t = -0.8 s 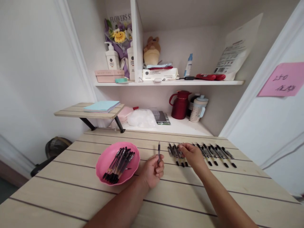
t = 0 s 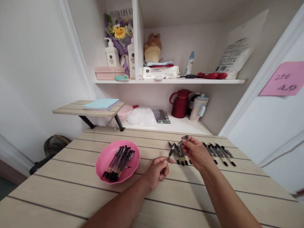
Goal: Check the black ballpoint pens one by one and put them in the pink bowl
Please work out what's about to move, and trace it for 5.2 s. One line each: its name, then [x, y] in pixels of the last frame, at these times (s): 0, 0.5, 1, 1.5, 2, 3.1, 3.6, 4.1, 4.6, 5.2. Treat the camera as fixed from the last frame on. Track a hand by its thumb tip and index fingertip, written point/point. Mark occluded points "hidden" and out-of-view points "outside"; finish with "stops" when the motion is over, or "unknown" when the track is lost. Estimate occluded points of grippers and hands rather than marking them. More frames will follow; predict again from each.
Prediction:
black ballpoint pen: [175, 156] [175, 156] [175, 156] [175, 156] [175, 156] [176, 156] [166, 157] [161, 157] stops
clear and black pen cap: [183, 139] [178, 144] [173, 148] [169, 143] hidden hidden hidden hidden hidden hidden
left hand: [167, 161]/[173, 162] [169, 162]/[173, 164] [168, 162]/[168, 159] [168, 159]/[168, 156] unknown
right hand: [180, 140]/[180, 140] [174, 147]/[174, 145] [170, 151]/[170, 150] [172, 156]/[175, 161] [175, 184]/[176, 189] [178, 168]/[178, 169] [170, 163]/[171, 168] [178, 153]/[180, 154] [178, 154]/[177, 154] [173, 158]/[173, 160]

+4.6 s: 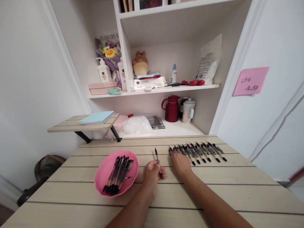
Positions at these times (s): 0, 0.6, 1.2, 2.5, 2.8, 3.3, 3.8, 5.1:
black ballpoint pen: [158, 161] [159, 162] [165, 165] stops
left hand: [162, 164]/[159, 163] [163, 166]/[161, 164] [164, 171]/[167, 168] stops
right hand: [175, 158]/[174, 158] [170, 162]/[171, 164] [179, 150]/[179, 152] [173, 154]/[175, 158] [174, 155]/[174, 157] [174, 155]/[174, 156] [175, 155]/[178, 159] [175, 155]/[176, 158]

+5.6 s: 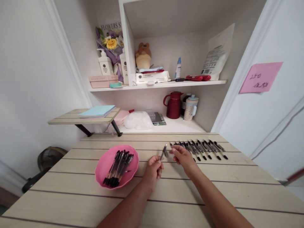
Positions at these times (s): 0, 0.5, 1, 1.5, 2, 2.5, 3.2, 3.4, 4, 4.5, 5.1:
black ballpoint pen: [161, 158] [158, 155] [163, 156] [162, 158] [164, 159] [126, 152] hidden hidden hidden hidden hidden
black ballpoint pen: hidden hidden [177, 155] [177, 155] [177, 155] [177, 155] [170, 156] [160, 158] [162, 165] [163, 166] [165, 167]
clear and black pen cap: [167, 153] [167, 144] [172, 140] [167, 147] [168, 151] [132, 144] hidden hidden hidden hidden hidden
left hand: [162, 163]/[162, 161] [158, 160]/[160, 159] [161, 161]/[164, 160] [162, 161]/[162, 162] [164, 162]/[164, 162] [124, 153]/[126, 154] [132, 161]/[134, 161] [161, 164]/[161, 162] [165, 163]/[166, 167] [166, 165]/[167, 168] [168, 166]/[169, 169]
right hand: [171, 149]/[170, 150] [167, 145]/[166, 146] [172, 138]/[170, 138] [166, 147]/[167, 150] [172, 149]/[170, 152] [182, 165]/[183, 170] [175, 161]/[176, 164] [164, 166]/[166, 173] [183, 155]/[181, 159] [180, 157]/[178, 160] [174, 156]/[172, 155]

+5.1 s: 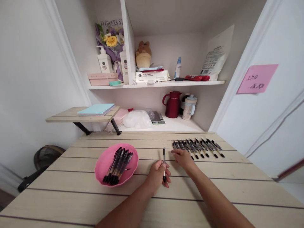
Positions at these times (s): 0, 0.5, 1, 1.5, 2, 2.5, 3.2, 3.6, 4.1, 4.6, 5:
black ballpoint pen: [164, 165] [170, 164] [171, 164] [171, 165] [171, 165] [171, 165] [171, 166] [171, 166] [171, 166] [165, 164] [165, 163]
left hand: [167, 164]/[169, 167] [171, 169]/[173, 173] [172, 170]/[174, 173] [171, 170]/[174, 172] [172, 170]/[174, 172] [171, 171]/[175, 172] [171, 171]/[175, 172] [171, 171]/[175, 171] [172, 171]/[175, 172] [167, 164]/[169, 166] [167, 164]/[168, 166]
right hand: [173, 154]/[171, 154] [175, 146]/[175, 143] [174, 148]/[174, 143] [174, 149]/[174, 146] [174, 151]/[175, 154] [174, 152]/[175, 154] [175, 152]/[174, 153] [175, 152]/[174, 154] [174, 153]/[175, 155] [179, 144]/[180, 147] [173, 149]/[169, 145]

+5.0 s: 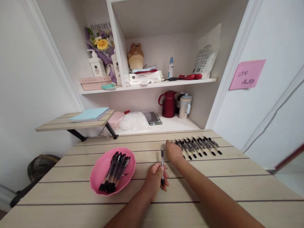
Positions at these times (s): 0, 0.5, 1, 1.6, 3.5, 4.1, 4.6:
black ballpoint pen: [162, 166] [163, 164] [162, 164] [171, 168] hidden hidden hidden
clear and black pen cap: hidden [169, 170] [169, 172] [180, 152] hidden hidden hidden
left hand: [165, 166]/[166, 169] [164, 167]/[166, 170] [164, 167]/[166, 170] [169, 173]/[173, 176] unknown
right hand: [170, 150]/[167, 146] [174, 162]/[172, 163] [173, 173]/[172, 172] [181, 152]/[180, 149] [177, 160]/[174, 157] [176, 161]/[173, 160] [176, 164]/[177, 166]

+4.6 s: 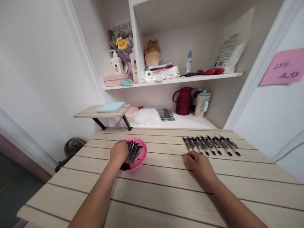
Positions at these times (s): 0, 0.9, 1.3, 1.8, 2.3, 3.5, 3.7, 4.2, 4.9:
black ballpoint pen: [187, 146] [168, 150] [167, 151] [170, 153] [172, 154] [183, 157] stops
left hand: [128, 146]/[129, 146] [171, 151]/[172, 152] [168, 149]/[169, 151] [172, 151]/[173, 154] [174, 153]/[174, 155] [181, 164]/[185, 164] stops
right hand: [187, 156]/[187, 159] [176, 157]/[179, 164] [193, 147]/[194, 149] [191, 150]/[192, 152] [179, 156]/[178, 154] [191, 143]/[190, 144] stops

